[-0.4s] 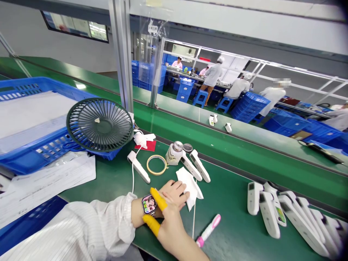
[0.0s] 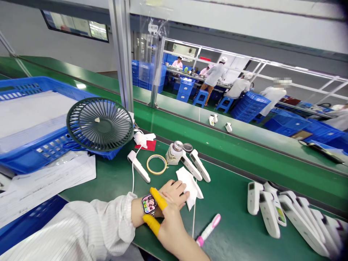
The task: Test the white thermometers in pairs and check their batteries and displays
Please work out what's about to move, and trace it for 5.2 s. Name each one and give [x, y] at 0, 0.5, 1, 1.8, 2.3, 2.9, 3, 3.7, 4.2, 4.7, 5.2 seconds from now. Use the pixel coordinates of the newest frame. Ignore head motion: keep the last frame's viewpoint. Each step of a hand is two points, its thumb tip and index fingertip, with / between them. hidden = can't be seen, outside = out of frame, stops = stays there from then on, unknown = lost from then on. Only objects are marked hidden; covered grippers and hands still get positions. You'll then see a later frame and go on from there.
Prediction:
white infrared thermometer: [191, 167] [191, 167] [191, 167] [189, 174] [170, 184] [169, 184] [169, 184] [169, 185] [168, 187] [173, 186] [171, 186]
white infrared thermometer: [200, 166] [200, 166] [200, 166] [184, 184] [182, 184] [182, 183] [181, 183] [180, 184] [177, 189] [182, 187] [179, 187]
right hand: [147, 214]/[149, 191] [147, 214]/[148, 191] [179, 184]/[180, 171] [193, 198]/[190, 184] [182, 194]/[186, 175] [181, 194]/[185, 177] [180, 194]/[185, 177] [178, 195]/[182, 178] [175, 198]/[179, 181] [178, 193]/[183, 179] [178, 193]/[181, 178]

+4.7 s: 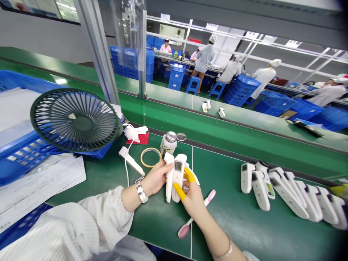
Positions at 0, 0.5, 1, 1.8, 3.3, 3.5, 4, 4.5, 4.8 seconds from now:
white infrared thermometer: [178, 178] [174, 178] [177, 178] [182, 179] [184, 172] [184, 173] [187, 174] stops
left hand: [175, 163]/[175, 159] [173, 162]/[175, 158] [176, 165]/[176, 160] [178, 169]/[178, 163] [175, 168]/[170, 152] [171, 161]/[173, 154] [169, 157]/[174, 154] stops
right hand: [174, 183]/[179, 170] [175, 184]/[176, 169] [177, 184]/[181, 164] [179, 181]/[179, 165] [182, 182]/[188, 163] [183, 183]/[187, 164] [190, 178]/[186, 166] stops

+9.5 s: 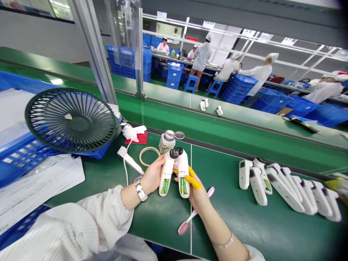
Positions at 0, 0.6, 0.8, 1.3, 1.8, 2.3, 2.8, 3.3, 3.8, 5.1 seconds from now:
white infrared thermometer: [183, 173] [184, 173] [183, 173] [181, 176] [181, 175] [183, 174] [179, 177] [177, 178] [177, 178] [184, 180]
left hand: [168, 158]/[172, 154] [168, 158]/[173, 155] [168, 158]/[173, 155] [175, 165]/[172, 155] [176, 166]/[171, 153] [175, 163]/[171, 155] [175, 165]/[170, 156] [175, 165]/[170, 156] [175, 165]/[170, 156] [176, 170]/[175, 158]
right hand: [185, 174]/[182, 163] [185, 174]/[181, 163] [185, 174]/[182, 163] [183, 175]/[181, 164] [182, 175]/[180, 163] [179, 178]/[182, 161] [175, 182]/[180, 162] [179, 178]/[180, 164] [183, 175]/[179, 166] [179, 177]/[181, 166]

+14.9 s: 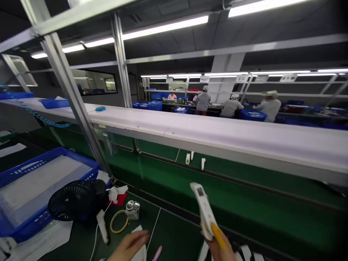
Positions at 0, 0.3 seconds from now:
white infrared thermometer: [203, 216] [138, 244]
white infrared thermometer: [206, 209] [154, 236]
left hand: [144, 235]/[149, 232] [145, 206]/[159, 216]
right hand: [211, 230]/[200, 215] outside/[145, 259]

